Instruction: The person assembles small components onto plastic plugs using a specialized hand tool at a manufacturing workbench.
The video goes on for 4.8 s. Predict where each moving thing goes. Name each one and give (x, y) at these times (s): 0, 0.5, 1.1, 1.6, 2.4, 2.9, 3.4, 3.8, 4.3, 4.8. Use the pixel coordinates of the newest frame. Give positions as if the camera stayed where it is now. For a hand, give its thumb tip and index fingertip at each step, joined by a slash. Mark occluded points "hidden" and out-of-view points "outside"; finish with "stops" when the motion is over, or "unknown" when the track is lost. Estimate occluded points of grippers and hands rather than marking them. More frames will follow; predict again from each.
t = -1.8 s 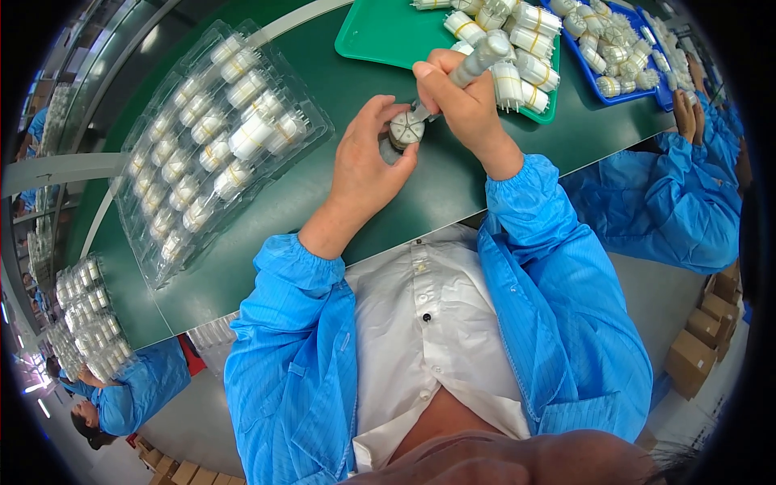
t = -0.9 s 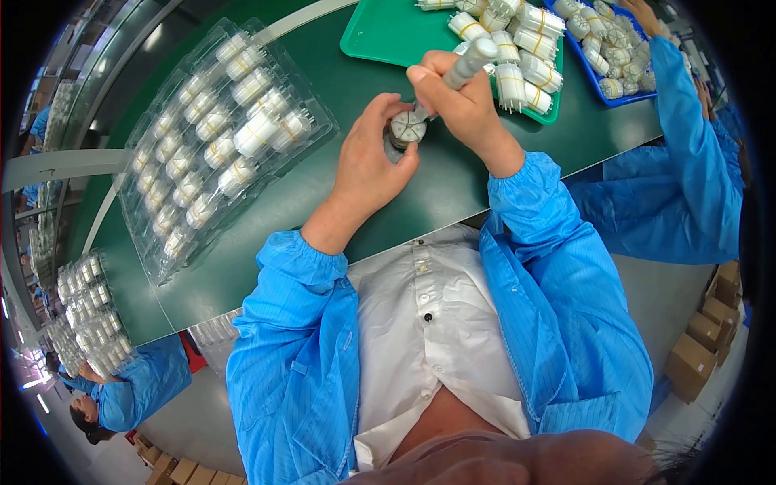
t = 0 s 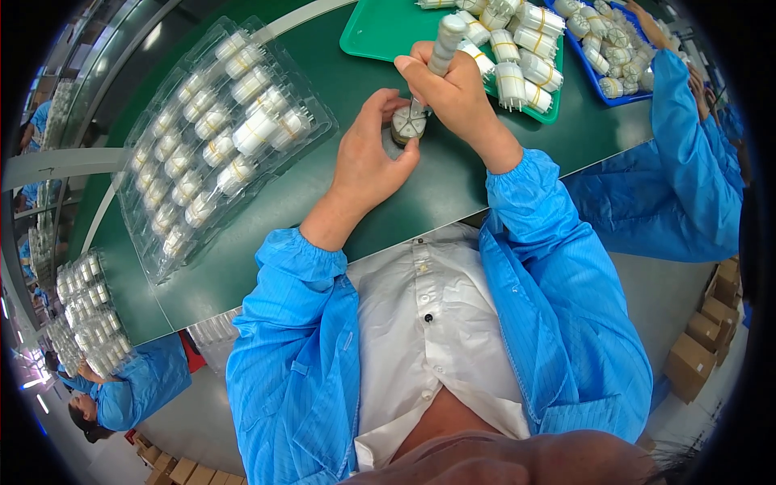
grey-handled metal hand tool: (439, 58) (461, 59) (499, 140) (462, 180) (435, 62) (408, 88) (431, 54) (403, 103) (422, 75) (432, 65)
rubber-banded bundle of white plugs: (409, 124) (407, 122) (312, 109) (234, 108) stops
rubber-banded bundle of white plugs: (510, 85) (510, 85) (510, 85) (515, 91) (384, 118) (383, 124) (389, 116) (385, 129) (395, 120) (400, 118)
left hand: (413, 140)/(395, 90) (412, 139)/(388, 89) (265, 86)/(250, 56) (492, 95)/(518, 83) (406, 135)/(380, 103) (405, 136)/(383, 103) (400, 135)/(385, 91) (400, 135)/(380, 98) (400, 132)/(383, 92) (410, 135)/(388, 92)
right hand: (401, 61)/(425, 87) (413, 59)/(434, 86) (455, 116)/(471, 134) (433, 151)/(456, 162) (391, 63)/(411, 89) (373, 82)/(400, 97) (389, 62)/(406, 82) (378, 81)/(403, 93) (385, 73)/(407, 91) (392, 67)/(414, 90)

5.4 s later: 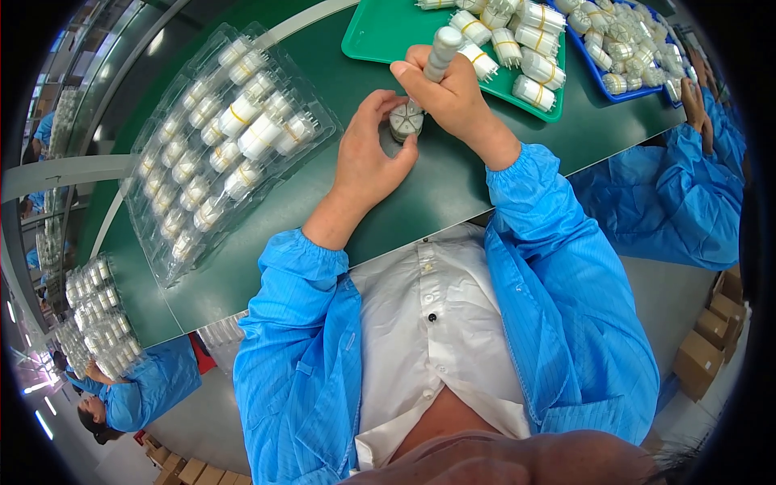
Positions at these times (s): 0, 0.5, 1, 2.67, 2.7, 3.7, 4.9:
grey-handled metal hand tool: (436, 63) (450, 60) (456, 63) (548, 55) (548, 52) (474, 38) (465, 60)
rubber-banded bundle of white plugs: (406, 120) (409, 122) (407, 122) (226, 91) stops
rubber-banded bundle of white plugs: (479, 62) (479, 62) (479, 62) (462, 27) (461, 24) (417, 107) (403, 131)
left hand: (416, 138)/(391, 92) (418, 141)/(394, 90) (414, 140)/(391, 89) (483, 69)/(483, 56) (483, 68)/(481, 55) (439, 120)/(418, 87) (426, 143)/(402, 107)
right hand: (395, 69)/(419, 92) (408, 60)/(429, 88) (411, 62)/(433, 89) (540, 28)/(524, 50) (542, 26)/(526, 47) (436, 45)/(443, 55) (436, 58)/(449, 75)

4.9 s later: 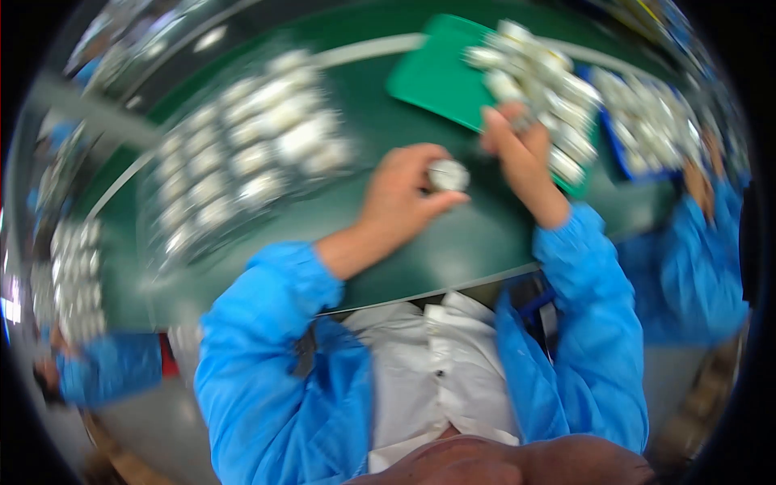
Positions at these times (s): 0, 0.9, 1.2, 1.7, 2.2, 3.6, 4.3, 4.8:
grey-handled metal hand tool: (515, 124) (513, 156) (533, 135) (518, 136) (527, 135) (534, 133) (550, 148) (498, 182)
rubber-banded bundle of white plugs: (446, 177) (462, 182) (466, 179) (466, 181) (469, 184) (471, 185) (330, 49) (310, 61)
left hand: (459, 199)/(445, 156) (460, 199)/(454, 156) (461, 201)/(458, 156) (464, 204)/(457, 160) (452, 206)/(461, 151) (466, 206)/(462, 152) (326, 70)/(334, 28) (411, 49)/(424, 28)
right hand: (490, 115)/(497, 136) (471, 146)/(486, 164) (494, 120)/(504, 152) (471, 127)/(488, 156) (482, 127)/(497, 157) (495, 120)/(507, 151) (510, 123)/(518, 149) (473, 149)/(497, 161)

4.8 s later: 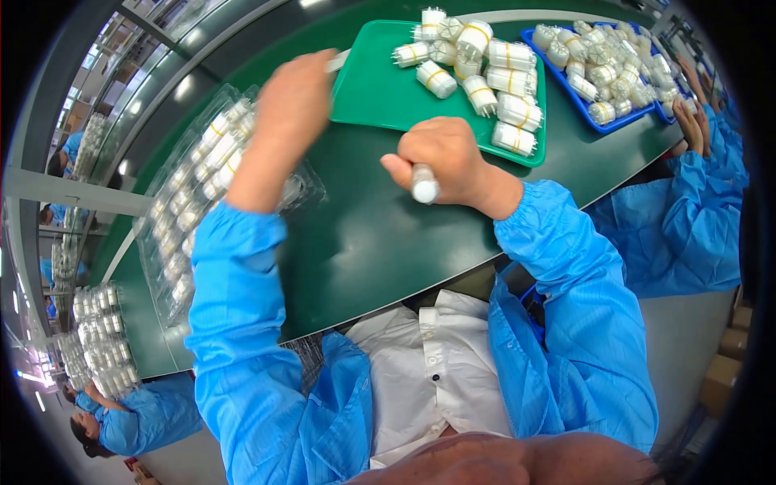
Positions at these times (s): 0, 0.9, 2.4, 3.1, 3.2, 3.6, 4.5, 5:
grey-handled metal hand tool: (423, 182) (459, 117) (467, 113) (449, 116) (453, 113) (454, 111) (446, 114) (448, 106)
rubber-banded bundle of white plugs: (480, 95) (395, 185) (410, 172) (414, 174) (412, 174) stops
left hand: (317, 78)/(323, 53) (407, 203)/(394, 166) (419, 194)/(407, 150) (427, 194)/(408, 152) (423, 192)/(404, 148) (420, 192)/(406, 147) (419, 191)/(404, 147) (416, 188)/(400, 143)
right hand: (388, 158)/(416, 161) (409, 115)/(427, 138) (423, 104)/(442, 134) (405, 124)/(428, 145) (409, 120)/(433, 144) (409, 116)/(431, 142) (402, 121)/(428, 145) (407, 110)/(429, 136)

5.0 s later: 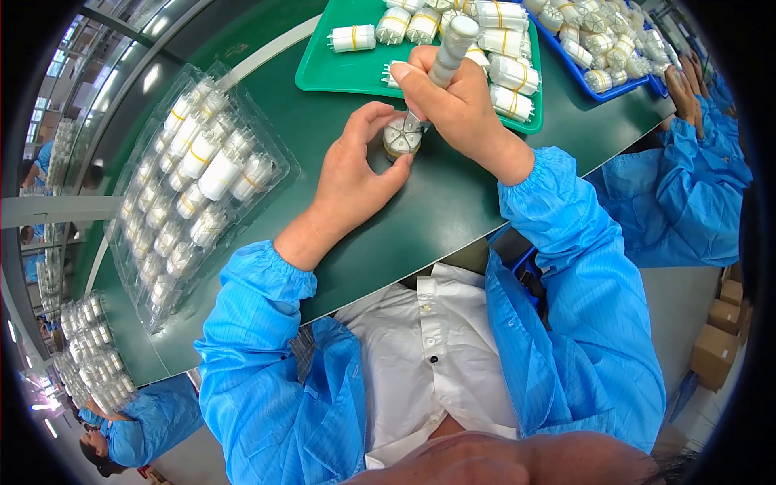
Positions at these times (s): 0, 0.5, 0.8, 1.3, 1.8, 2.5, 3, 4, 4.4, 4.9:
grey-handled metal hand tool: (444, 67) (475, 77) (451, 105) (443, 116) (468, 68) (464, 70) (454, 70) (470, 65) (452, 66) (472, 64)
rubber-banded bundle of white plugs: (403, 136) (185, 84) (126, 92) (173, 99) stops
rubber-banded bundle of white plugs: (353, 39) (353, 39) (353, 39) (354, 44) (399, 138) (397, 134) (402, 135) (401, 136) (404, 136) (407, 137)
left hand: (406, 158)/(387, 109) (209, 91)/(187, 60) (163, 84)/(153, 61) (339, 53)/(342, 34) (411, 158)/(399, 116) (402, 154)/(382, 108) (405, 155)/(393, 110) (407, 154)/(386, 103) (412, 156)/(393, 103) (412, 158)/(389, 111)
right hand: (397, 71)/(422, 99) (419, 66)/(438, 96) (391, 95)/(422, 102) (386, 101)/(419, 107) (414, 63)/(432, 90) (414, 67)/(433, 97) (406, 70)/(429, 98) (419, 64)/(438, 96) (406, 72)/(428, 95) (416, 65)/(436, 94)

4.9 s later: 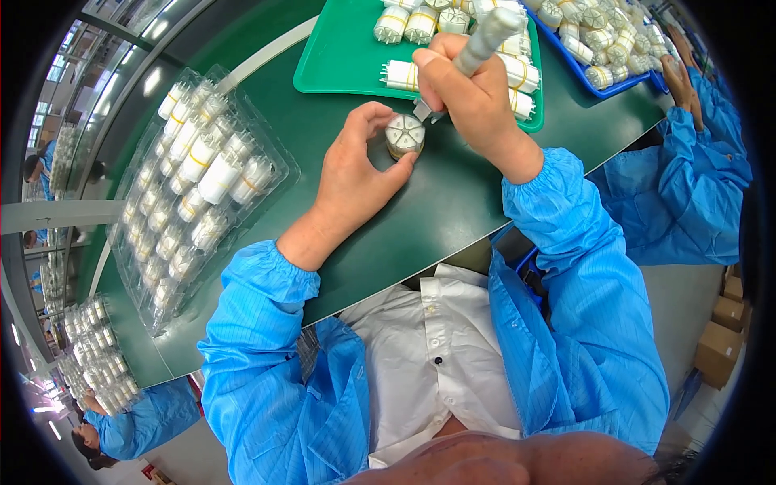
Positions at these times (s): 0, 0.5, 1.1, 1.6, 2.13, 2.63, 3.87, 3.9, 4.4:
grey-handled metal hand tool: (469, 61) (458, 78) (454, 76) (435, 124) (430, 136) (438, 96) (437, 70) (436, 69) (415, 87)
rubber-banded bundle of white plugs: (405, 136) (407, 136) (187, 162) (143, 133) (143, 143) stops
rubber-banded bundle of white plugs: (392, 23) (392, 23) (392, 23) (392, 23) (394, 18) (383, 223) (371, 141) (372, 142) (375, 145)
left hand: (412, 157)/(387, 110) (420, 156)/(404, 110) (194, 144)/(210, 90) (140, 130)/(140, 110) (390, 33)/(369, 18) (357, 159)/(365, 146) (399, 161)/(375, 116) stops
right hand: (413, 63)/(433, 92) (419, 70)/(435, 97) (402, 73)/(426, 99) (383, 111)/(414, 116) (381, 116)/(417, 118) (386, 95)/(416, 104) (383, 75)/(407, 101) (382, 75)/(407, 101) (370, 94)/(397, 116)

